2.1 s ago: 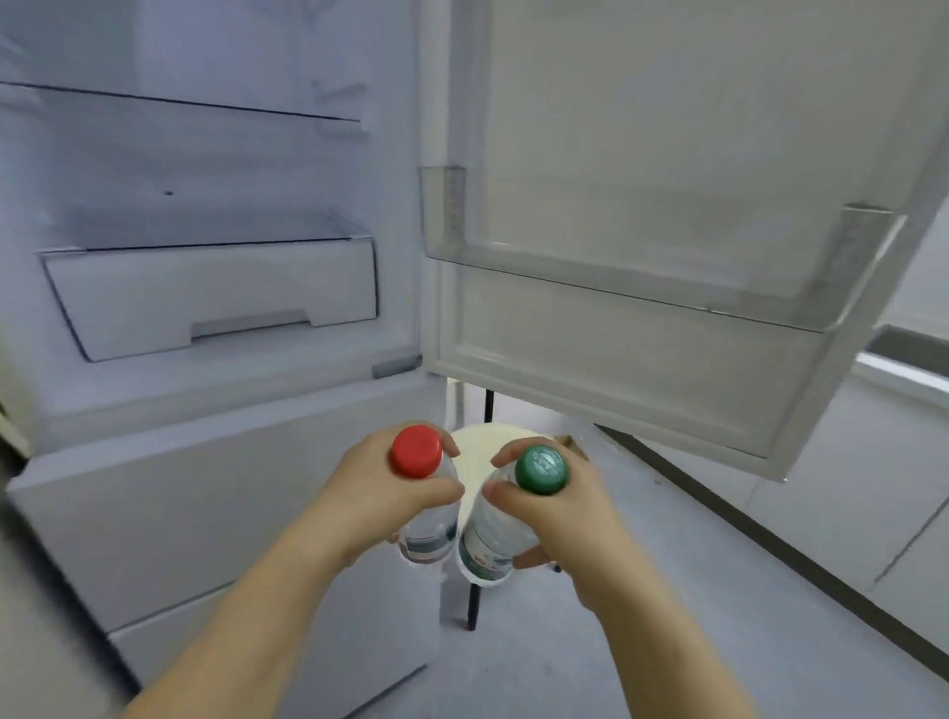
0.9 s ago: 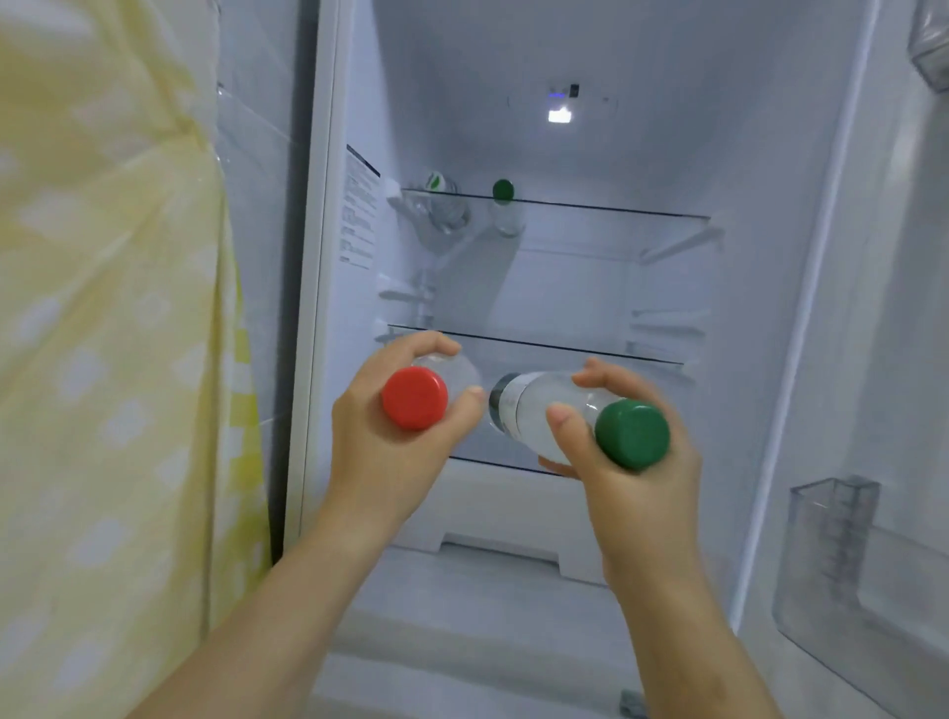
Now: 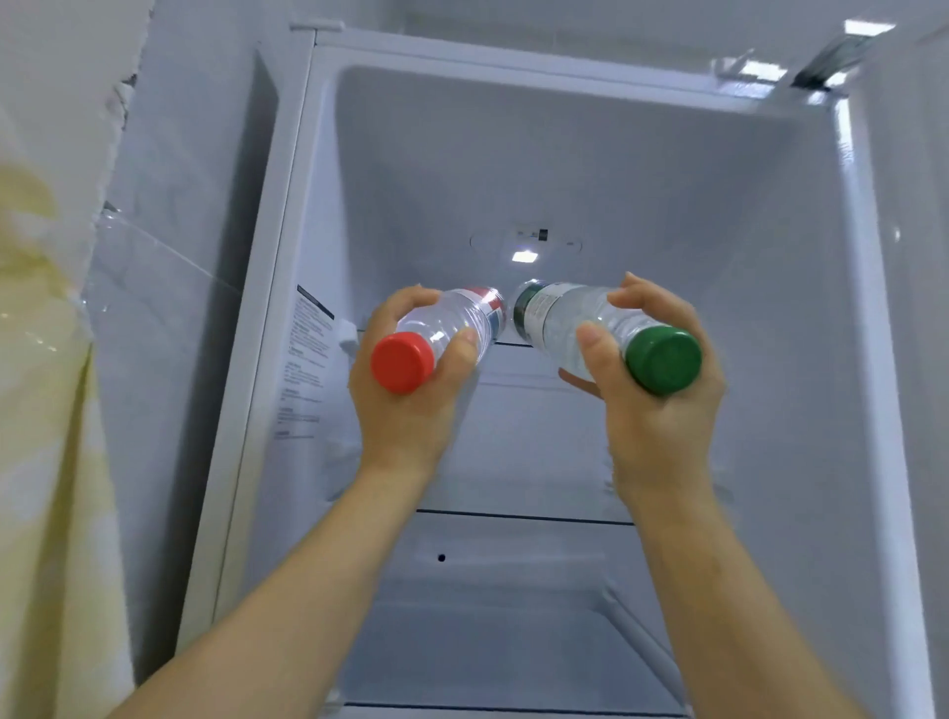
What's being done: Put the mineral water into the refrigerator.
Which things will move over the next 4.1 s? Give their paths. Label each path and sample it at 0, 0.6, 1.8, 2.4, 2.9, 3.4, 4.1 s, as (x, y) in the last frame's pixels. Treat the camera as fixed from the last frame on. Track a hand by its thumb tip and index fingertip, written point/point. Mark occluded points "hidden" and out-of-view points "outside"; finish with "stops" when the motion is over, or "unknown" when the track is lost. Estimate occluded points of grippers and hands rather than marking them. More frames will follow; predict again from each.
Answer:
red-capped water bottle: (448, 326) (502, 305) (485, 320) (491, 330) (489, 336) stops
green-capped water bottle: (586, 329) (594, 318) (552, 331) (532, 335) (527, 339) stops
left hand: (472, 335)/(446, 295) (534, 295)/(520, 270) (515, 317)/(495, 303) (504, 334)/(489, 319) (507, 337)/(481, 318) (501, 338)/(482, 318) (481, 309)/(471, 309)
right hand: (584, 325)/(614, 295) (589, 298)/(607, 282) (546, 323)/(560, 316) (516, 339)/(530, 336) (510, 346)/(523, 339) (509, 344)/(524, 339) (538, 321)/(547, 305)

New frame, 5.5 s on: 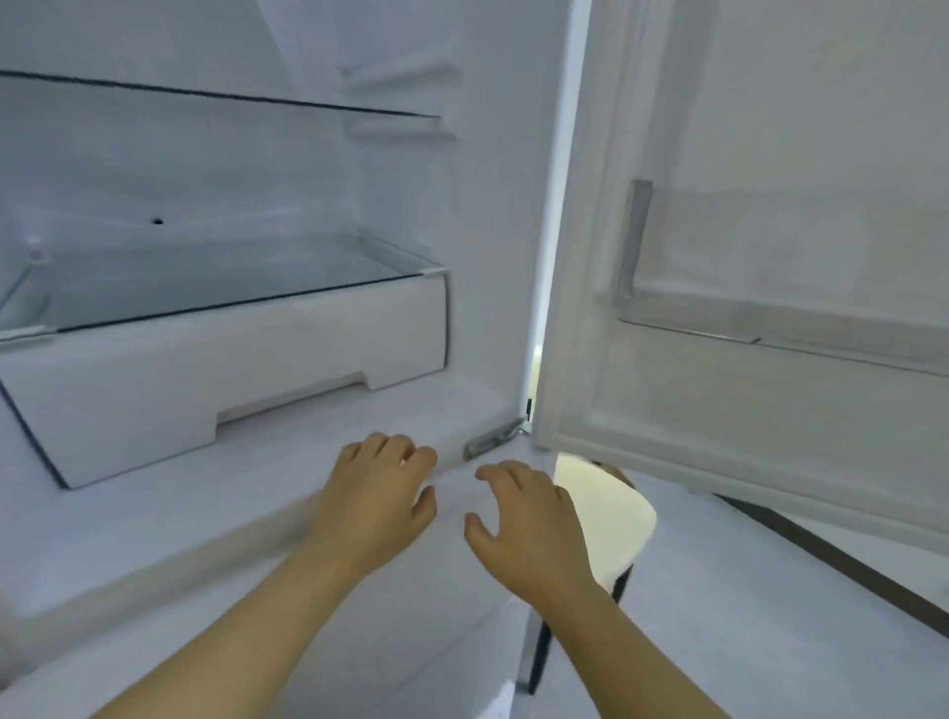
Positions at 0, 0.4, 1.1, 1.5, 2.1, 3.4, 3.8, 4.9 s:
left hand: (422, 493)/(415, 485) (646, 658)/(653, 627) outside unknown
right hand: (463, 500)/(469, 451) (714, 676)/(714, 623) unknown

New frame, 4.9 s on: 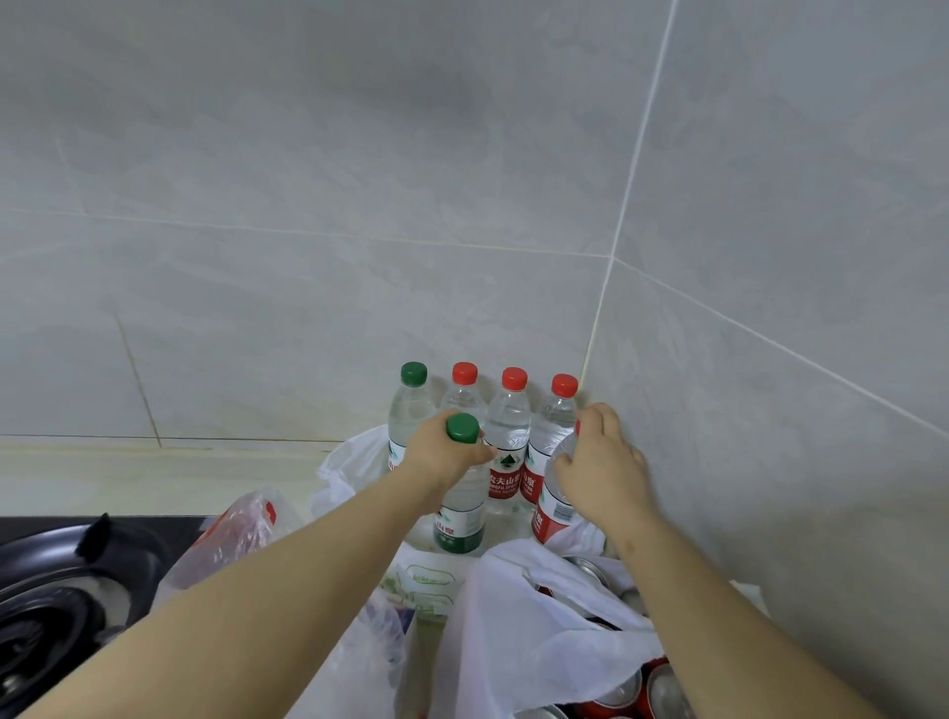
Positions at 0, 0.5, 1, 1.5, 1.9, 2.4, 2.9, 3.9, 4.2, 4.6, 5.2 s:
green-capped water bottle: (461, 486) (435, 490) (433, 495) (436, 490) (427, 494) (410, 465) (365, 545) hidden hidden hidden hidden
red-capped water bottle: (564, 489) (559, 493) (505, 496) (503, 497) (506, 500) (520, 463) (541, 551) hidden hidden hidden hidden
left hand: (496, 446)/(480, 434) (474, 451)/(461, 443) (466, 457)/(458, 448) (479, 470)/(468, 452) (459, 474)/(450, 454) (436, 429)/(419, 405) (390, 515)/(350, 479) unknown
right hand: (563, 449)/(577, 409) (564, 445)/(553, 426) (495, 442)/(500, 407) (475, 456)/(487, 456) (484, 466)/(493, 462) (508, 420)/(524, 405) (534, 511)/(562, 492) unknown

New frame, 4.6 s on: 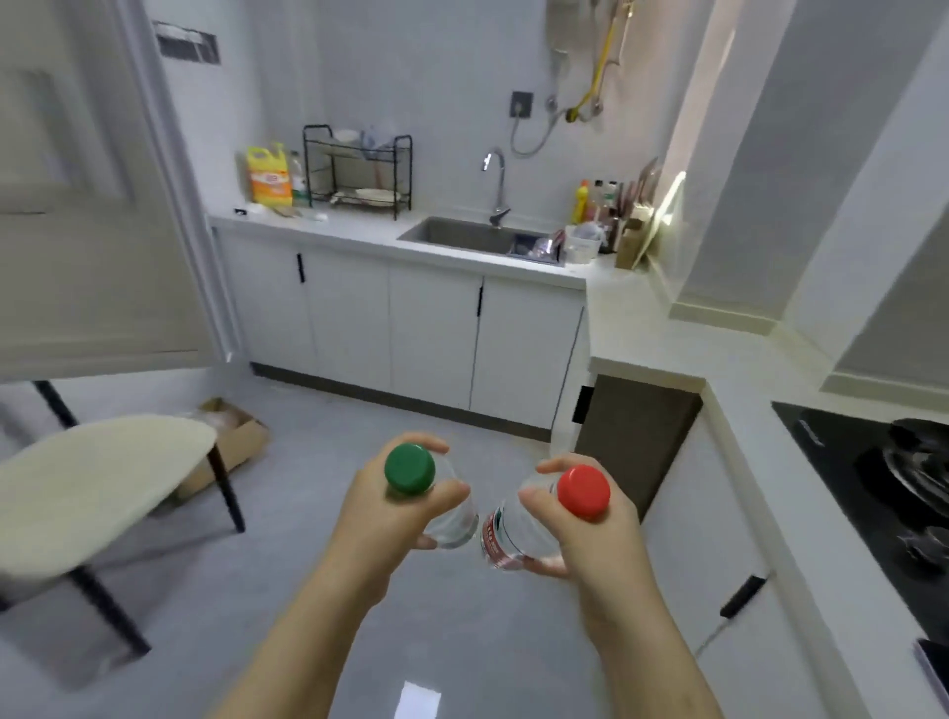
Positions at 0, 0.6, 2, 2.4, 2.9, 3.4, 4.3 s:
green-capped water bottle: (437, 503) outside hidden hidden hidden hidden hidden
red-capped water bottle: (532, 522) (110, 574) hidden hidden hidden hidden hidden
left hand: (473, 487)/(455, 449) outside unknown
right hand: (519, 496)/(531, 475) (22, 593)/(22, 546) unknown

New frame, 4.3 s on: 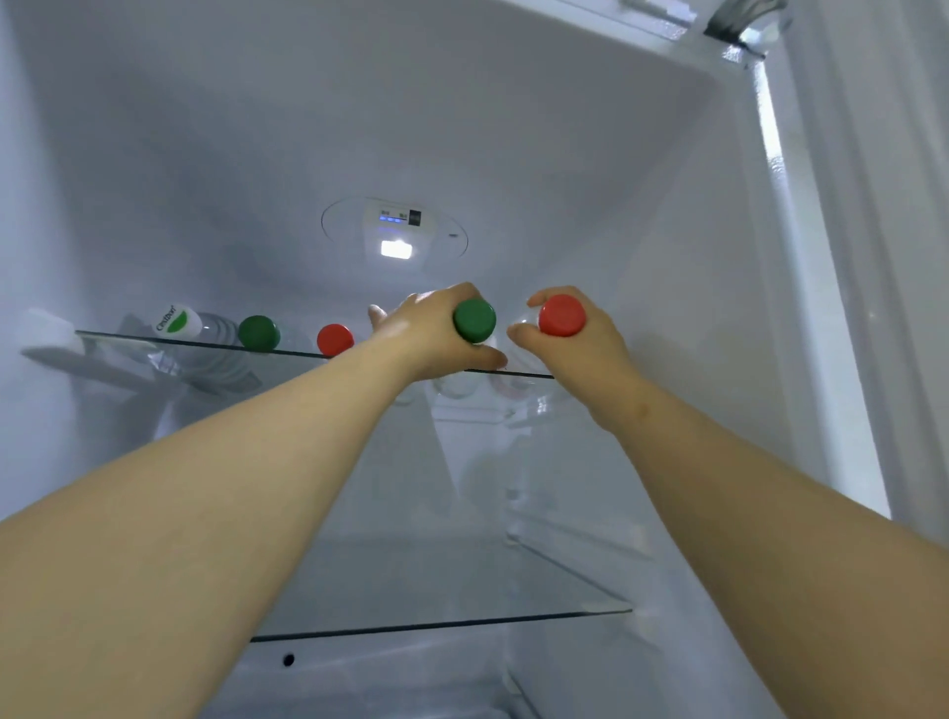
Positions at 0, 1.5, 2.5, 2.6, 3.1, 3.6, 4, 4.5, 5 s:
green-capped water bottle: (464, 348) (461, 375) (466, 373) (466, 373) (466, 373) (466, 373) hidden hidden hidden
red-capped water bottle: (537, 348) (518, 373) (518, 380) (518, 380) (514, 387) (514, 387) hidden hidden hidden
left hand: (509, 349)/(480, 313) (460, 350)/(449, 363) (453, 338)/(456, 335) (453, 329)/(454, 316) (440, 371)/(448, 352) outside unknown
right hand: (514, 322)/(525, 299) (555, 338)/(539, 326) (541, 352)/(538, 342) (544, 350)/(542, 336) (506, 366)/(500, 351) outside unknown

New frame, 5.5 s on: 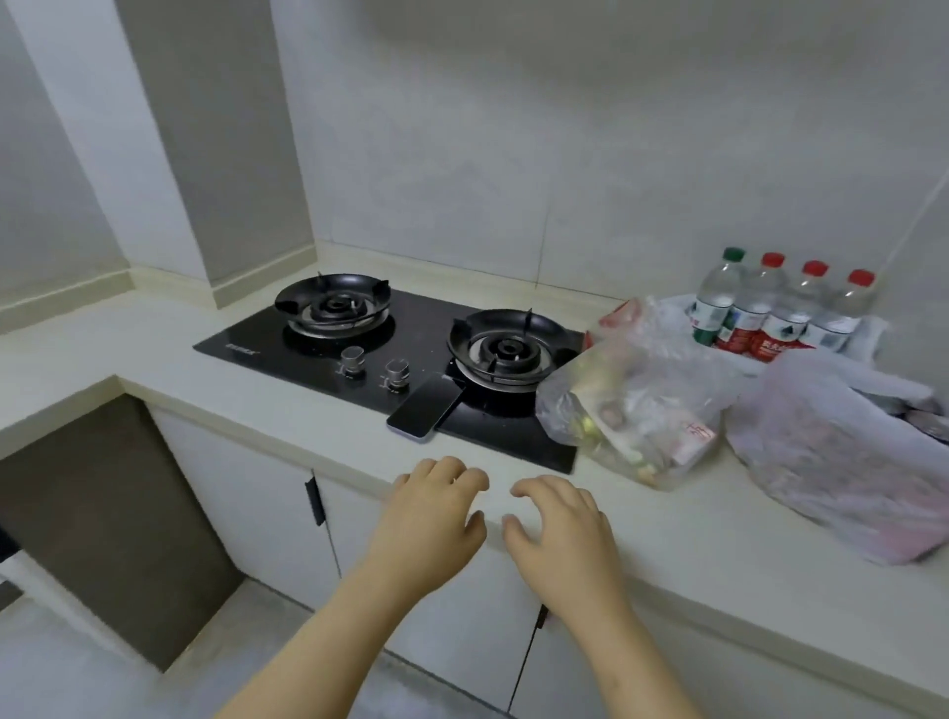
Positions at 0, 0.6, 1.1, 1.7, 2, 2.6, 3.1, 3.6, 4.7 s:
green-capped water bottle: (715, 298) (715, 298) (715, 298) (715, 298) (715, 298) (711, 303) (711, 310) (702, 314) (701, 321)
red-capped water bottle: (752, 304) (752, 304) (752, 304) (752, 304) (752, 304) (747, 306) (749, 313) (755, 319) (760, 333)
left hand: (485, 494)/(494, 460) (651, 371)/(645, 359) (728, 311)/(729, 297) (730, 268)/(745, 255) (728, 271)/(744, 240) (730, 276)/(731, 265) (740, 287)/(739, 278) (737, 282)/(730, 281) (732, 295)/(716, 289)
right hand: (507, 505)/(505, 472) (672, 386)/(669, 366) (755, 311)/(749, 300) (764, 268)/(759, 268) (765, 267)/(763, 258) (761, 272)/(762, 250) (759, 281)/(761, 275) (759, 279)/(766, 273) (760, 295)/(760, 296)

